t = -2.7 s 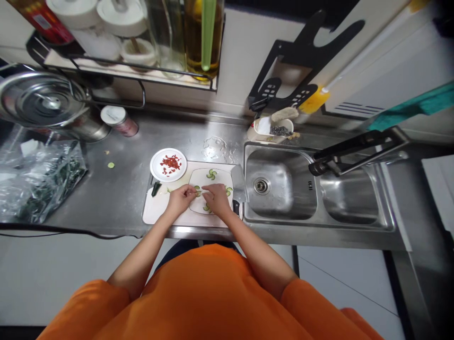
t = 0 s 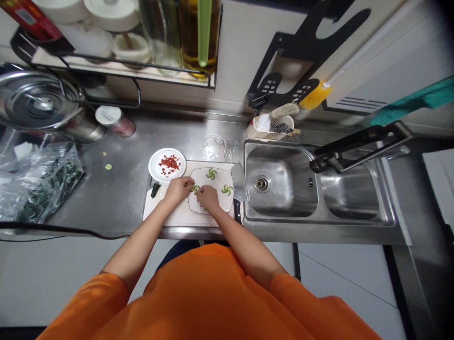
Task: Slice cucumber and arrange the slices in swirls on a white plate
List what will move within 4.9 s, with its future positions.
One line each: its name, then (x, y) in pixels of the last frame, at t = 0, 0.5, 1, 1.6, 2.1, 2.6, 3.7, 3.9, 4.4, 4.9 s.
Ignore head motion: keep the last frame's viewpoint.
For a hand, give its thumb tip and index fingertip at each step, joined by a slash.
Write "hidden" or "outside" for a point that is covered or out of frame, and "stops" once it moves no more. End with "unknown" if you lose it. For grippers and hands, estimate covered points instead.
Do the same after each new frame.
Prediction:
small red chili piece: hidden hidden hidden hidden hidden (170, 166) (194, 188) stops
left hand: (191, 185)/(194, 184) (191, 185)/(195, 185) (191, 185)/(194, 183) (174, 180)/(175, 177) (172, 167)/(172, 165) (172, 165)/(171, 166) (193, 189)/(194, 191) (193, 188)/(194, 189) stops
right hand: (198, 191)/(198, 195) (198, 190)/(199, 193) (198, 190)/(199, 193) (202, 193)/(200, 197) (215, 199)/(212, 201) (216, 198)/(212, 200) (198, 190)/(197, 193) stops

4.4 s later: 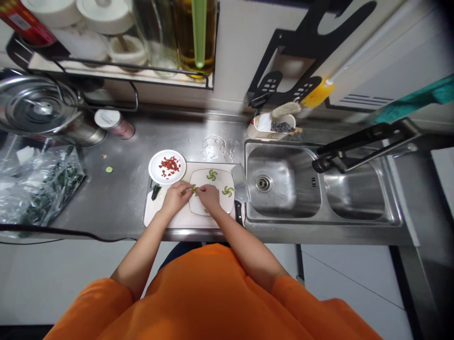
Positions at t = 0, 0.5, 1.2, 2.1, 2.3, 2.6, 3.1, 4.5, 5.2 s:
small red chili piece: hidden hidden hidden hidden (165, 169) (161, 171) (203, 182) (214, 175) (213, 175)
left hand: (191, 190)/(193, 188) (191, 192)/(195, 189) (190, 191)/(194, 188) (166, 167)/(164, 166) (165, 167)/(165, 167) (162, 170)/(164, 171) (202, 181)/(202, 182) (212, 175)/(211, 179) (211, 175)/(210, 178)
right hand: (198, 190)/(197, 196) (198, 190)/(197, 196) (200, 190)/(198, 195) (208, 195)/(206, 198) (209, 195)/(207, 198) (209, 195)/(207, 198) (208, 183)/(204, 183) (219, 177)/(215, 176) (218, 178)/(213, 176)

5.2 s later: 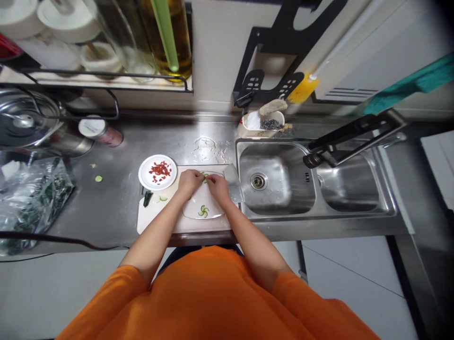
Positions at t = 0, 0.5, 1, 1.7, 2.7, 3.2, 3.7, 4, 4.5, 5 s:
small red chili piece: hidden hidden hidden (158, 176) (196, 188) (214, 195) (217, 192) stops
left hand: (203, 177)/(202, 180) (199, 176)/(200, 178) (188, 178)/(188, 178) (159, 175)/(158, 174) (191, 189)/(194, 187) (211, 195)/(213, 195) (213, 194)/(216, 192) (216, 193)/(218, 192) stops
right hand: (210, 180)/(205, 178) (210, 180)/(205, 178) (212, 180)/(207, 179) (210, 188)/(206, 188) (213, 193)/(209, 193) (218, 197)/(216, 198) (225, 195)/(224, 196) stops

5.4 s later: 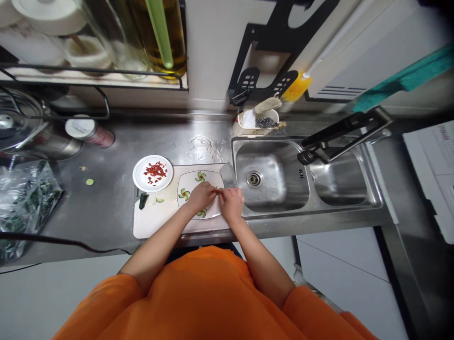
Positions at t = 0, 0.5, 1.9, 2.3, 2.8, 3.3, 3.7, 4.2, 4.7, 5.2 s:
small red chili piece: hidden hidden hidden (157, 174) (195, 202) (201, 209) stops
left hand: (214, 192)/(217, 192) (214, 192)/(217, 191) (160, 171)/(159, 173) (158, 172)/(159, 175) (194, 201)/(195, 202) (201, 206)/(202, 207) (199, 210)/(200, 211) stops
right hand: (221, 193)/(219, 193) (221, 193)/(220, 193) (207, 197)/(206, 199) (209, 198)/(207, 199) (204, 205)/(203, 204) (204, 208)/(203, 209) (205, 210)/(203, 210) stops

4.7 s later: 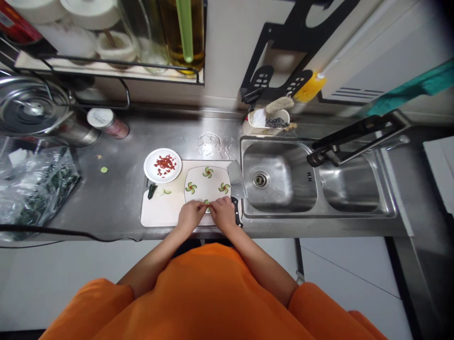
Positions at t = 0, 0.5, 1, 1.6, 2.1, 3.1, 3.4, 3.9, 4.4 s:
left hand: (206, 206)/(207, 208) (206, 206)/(207, 207) (205, 206)/(206, 206) (186, 202)/(182, 197) (186, 203)/(186, 199) (189, 203)/(188, 198) (189, 203)/(187, 198) (187, 200)/(185, 195) (192, 205)/(190, 199)
right hand: (210, 206)/(210, 207) (211, 206)/(211, 207) (212, 206)/(211, 206) (232, 204)/(233, 196) (229, 203)/(228, 198) (227, 203)/(225, 196) (228, 202)/(225, 198) (224, 198)/(226, 190) (223, 199)/(226, 191)

